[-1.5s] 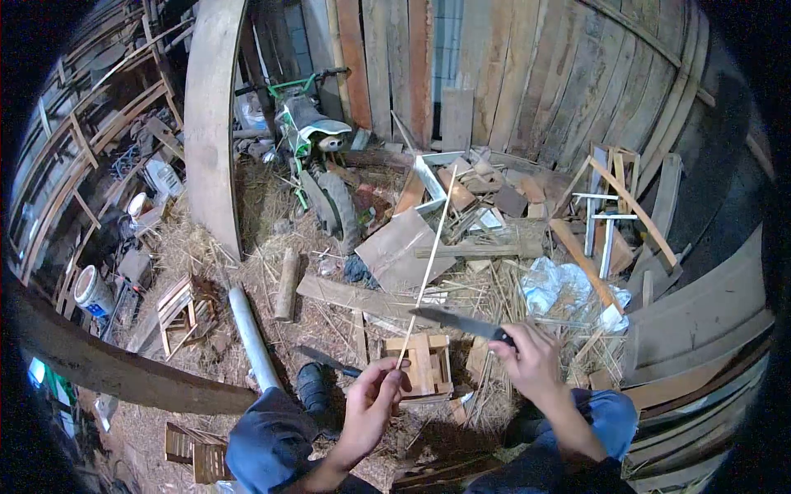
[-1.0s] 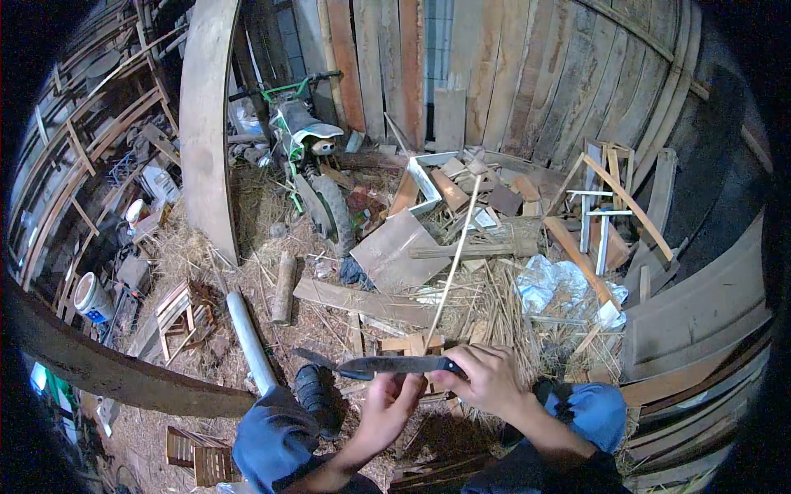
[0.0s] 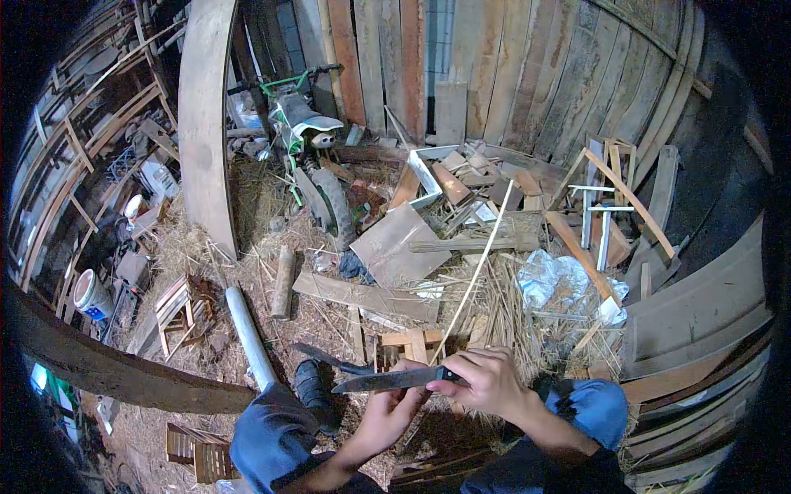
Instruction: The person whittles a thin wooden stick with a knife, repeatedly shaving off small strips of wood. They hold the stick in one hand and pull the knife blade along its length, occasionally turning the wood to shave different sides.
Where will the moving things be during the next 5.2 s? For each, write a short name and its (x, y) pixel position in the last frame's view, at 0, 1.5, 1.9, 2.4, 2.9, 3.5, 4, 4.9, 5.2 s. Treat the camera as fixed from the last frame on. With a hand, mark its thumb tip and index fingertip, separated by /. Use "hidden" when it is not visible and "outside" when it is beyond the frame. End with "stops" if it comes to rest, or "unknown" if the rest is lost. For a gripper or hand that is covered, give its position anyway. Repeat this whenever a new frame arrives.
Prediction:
black-handled knife: (403, 379) (496, 288) (412, 364) (403, 381) (434, 358) (420, 366) (395, 373) (480, 303) (421, 350)
thin wooden stick: (475, 278) (412, 266) (433, 264) (467, 274) (439, 290) (423, 289) (449, 285) (402, 293) (420, 284)
left hand: (424, 380)/(427, 374) (387, 369)/(395, 360) (414, 367)/(417, 367) (425, 380)/(423, 374) (412, 378)/(410, 382) (396, 373)/(403, 375) (412, 375)/(414, 375) (383, 374)/(390, 375) (400, 357)/(408, 354)
right hand: (429, 386)/(451, 369) (512, 310)/(525, 315) (436, 372)/(457, 358) (431, 387)/(455, 365) (457, 354)/(479, 342) (443, 372)/(463, 358) (424, 381)/(447, 362) (500, 322)/(513, 319) (447, 362)/(464, 344)

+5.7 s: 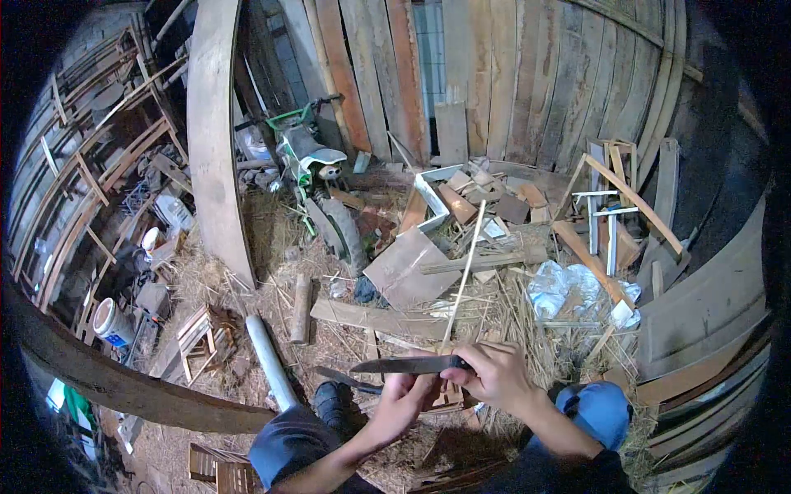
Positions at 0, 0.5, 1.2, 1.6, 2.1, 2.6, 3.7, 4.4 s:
black-handled knife: (417, 364) (419, 392) (481, 322) (434, 360) (414, 382) (414, 387) (444, 358) (402, 385)
thin wooden stick: (461, 289) (476, 307) (443, 328) (447, 316) (452, 317) (469, 319) (400, 324) (449, 315)
left hand: (429, 364)/(433, 359) (439, 387)/(443, 379) (416, 385)/(428, 387) (423, 374)/(429, 378) (431, 380)/(439, 381) (431, 389)/(439, 385) (393, 369)/(405, 373) (427, 387)/(433, 388)
right hand: (442, 373)/(461, 354) (443, 393)/(464, 371) (499, 332)/(517, 332) (453, 369)/(472, 355) (437, 387)/(455, 368) (440, 391)/(459, 372) (463, 366)/(483, 351) (432, 390)/(449, 371)

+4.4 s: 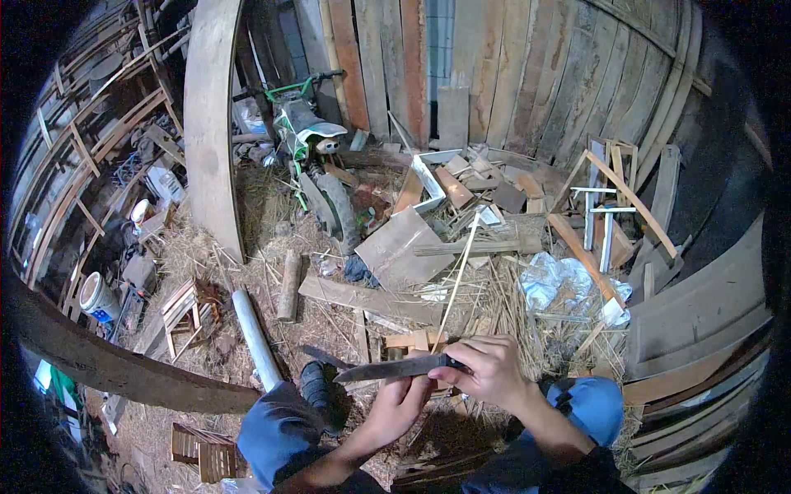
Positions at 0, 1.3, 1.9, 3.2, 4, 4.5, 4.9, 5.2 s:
black-handled knife: (402, 367) (398, 368) (474, 306) (415, 365) (451, 339) (403, 371) (517, 281) (425, 363)
thin wooden stick: (454, 294) (444, 297) (426, 314) (451, 308) (405, 312) (455, 302) (440, 334) (430, 330)
left hand: (426, 370)/(433, 372) (418, 369)/(427, 360) (407, 365)/(415, 376) (424, 368)/(427, 375) (389, 359)/(401, 360) (426, 365)/(432, 370) (421, 377)/(427, 385) (411, 370)/(416, 373)
right hand: (433, 373)/(451, 353) (426, 378)/(443, 360) (484, 320)/(499, 318) (441, 371)/(461, 351) (470, 350)/(488, 338) (432, 378)/(449, 361) (521, 305)/(529, 305) (449, 368)/(465, 356)

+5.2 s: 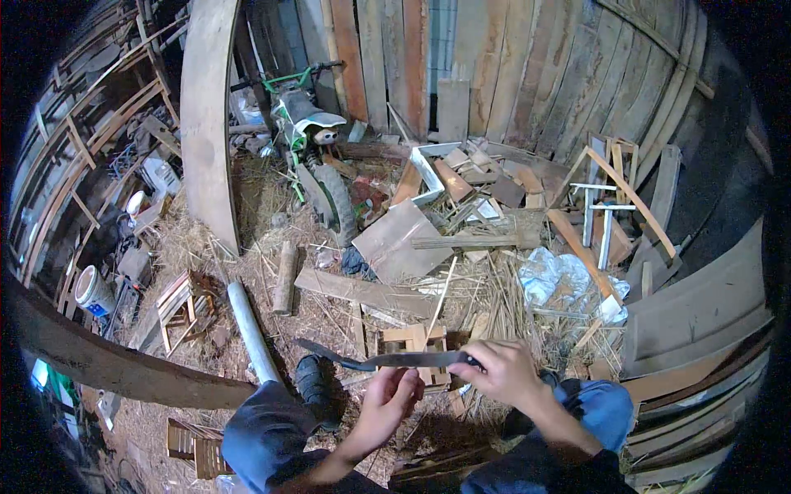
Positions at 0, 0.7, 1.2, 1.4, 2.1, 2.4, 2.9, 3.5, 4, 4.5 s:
black-handled knife: (426, 359) (402, 366) (427, 359) (494, 286) (418, 356) (416, 369) (430, 362) (465, 314) (436, 342) (449, 317)
thin wooden stick: (433, 325) (450, 308) (447, 314) (436, 329) (441, 317) (458, 322) (452, 319) (414, 348) (423, 354) (436, 337)
left hand: (413, 367)/(418, 369) (422, 365)/(424, 357) (425, 366)/(425, 366) (416, 368)/(421, 368) (427, 362)/(430, 361) (437, 366)/(439, 358) (432, 366)/(436, 361) (410, 354)/(423, 347) (416, 350)/(426, 354) (423, 358)/(434, 360)
right hand: (452, 364)/(468, 352) (430, 374)/(444, 354) (453, 365)/(472, 346) (502, 315)/(516, 307) (446, 366)/(459, 350) (444, 376)/(461, 355) (456, 366)/(479, 346) (485, 325)/(506, 316) (453, 350)/(471, 336) (473, 329)/(485, 321)

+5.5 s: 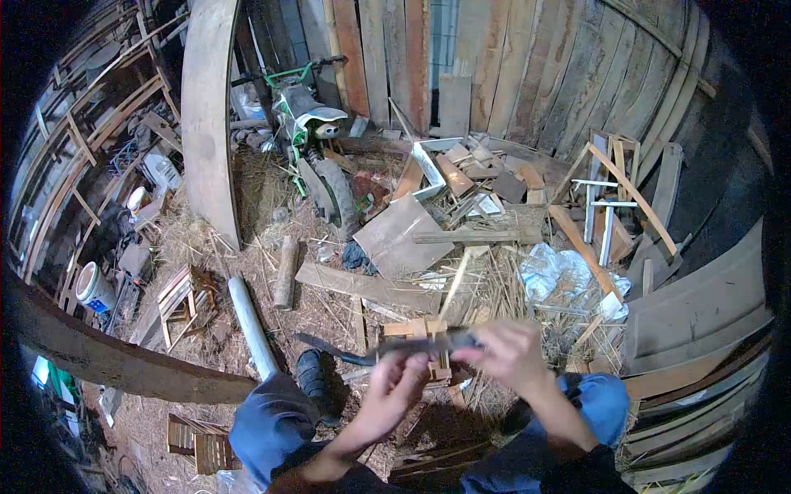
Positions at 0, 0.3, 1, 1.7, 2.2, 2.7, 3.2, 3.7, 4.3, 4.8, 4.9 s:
black-handled knife: (433, 345) (482, 289) (403, 357) (420, 361) (510, 277) (425, 353) (412, 364) (410, 374) (436, 349) (477, 327) (455, 344)
thin wooden stick: (442, 314) (430, 331) (456, 306) (456, 313) (428, 338) (444, 310) (463, 312) (457, 314) (448, 308) (414, 325) (426, 315)
left hand: (422, 355)/(428, 355) (407, 357)/(423, 364) (429, 365)/(433, 361) (430, 368)/(436, 367) (409, 366)/(419, 373) (421, 365)/(429, 371) (437, 373)/(442, 364) (426, 372)/(430, 367) (430, 357)/(430, 361) (407, 351)/(417, 350) (414, 349)/(422, 347)
right hand: (462, 345)/(484, 330) (501, 306)/(517, 300) (431, 369)/(453, 348) (449, 363)/(474, 343) (504, 302)/(522, 302) (449, 360)/(472, 344) (442, 370)/(462, 348) (437, 380)/(457, 359) (463, 351)/(484, 334) (497, 339)/(514, 332) (479, 352)/(496, 340)

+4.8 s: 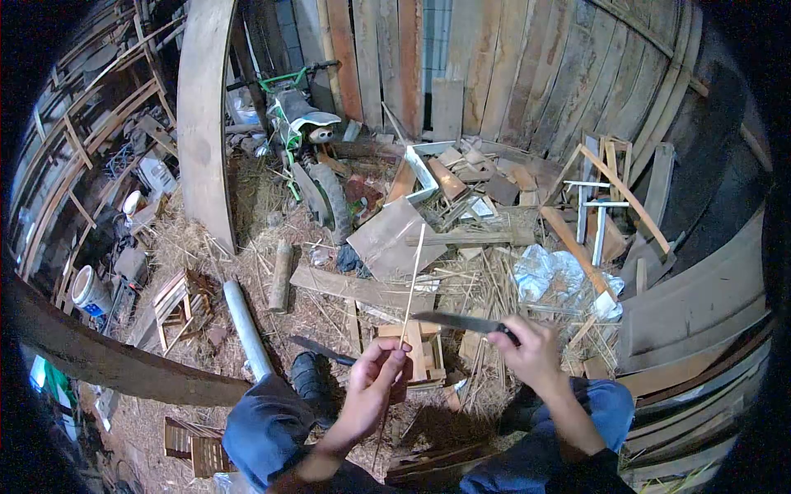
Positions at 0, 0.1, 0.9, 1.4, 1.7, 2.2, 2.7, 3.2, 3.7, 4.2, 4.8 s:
black-handled knife: (468, 324) (446, 340) (409, 375) (471, 284) (398, 352) (400, 362) (485, 289) (410, 346) (414, 358) (471, 293) (421, 320)
thin wooden stick: (405, 321) (417, 312) (455, 331) (444, 338) (428, 316) (439, 315) (423, 334) (430, 318) (435, 322) (428, 344) (411, 336)
left hand: (399, 347)/(409, 346) (406, 345)/(413, 343) (430, 379)/(438, 371) (426, 373)/(428, 371) (413, 364)/(418, 363) (417, 366)/(423, 358) (412, 360)/(424, 360) (427, 350)/(433, 351) (425, 364)/(429, 364) (418, 367)/(428, 367) (406, 336)/(420, 343)
right hand: (488, 335)/(504, 328) (470, 347)/(487, 336) (432, 382)/(455, 363) (480, 301)/(495, 301) (423, 360)/(441, 345) (425, 365)/(447, 347) (502, 304)/(515, 303) (436, 355)/(458, 343) (438, 364)/(459, 345) (490, 305)/(505, 302) (445, 334)/(465, 324)

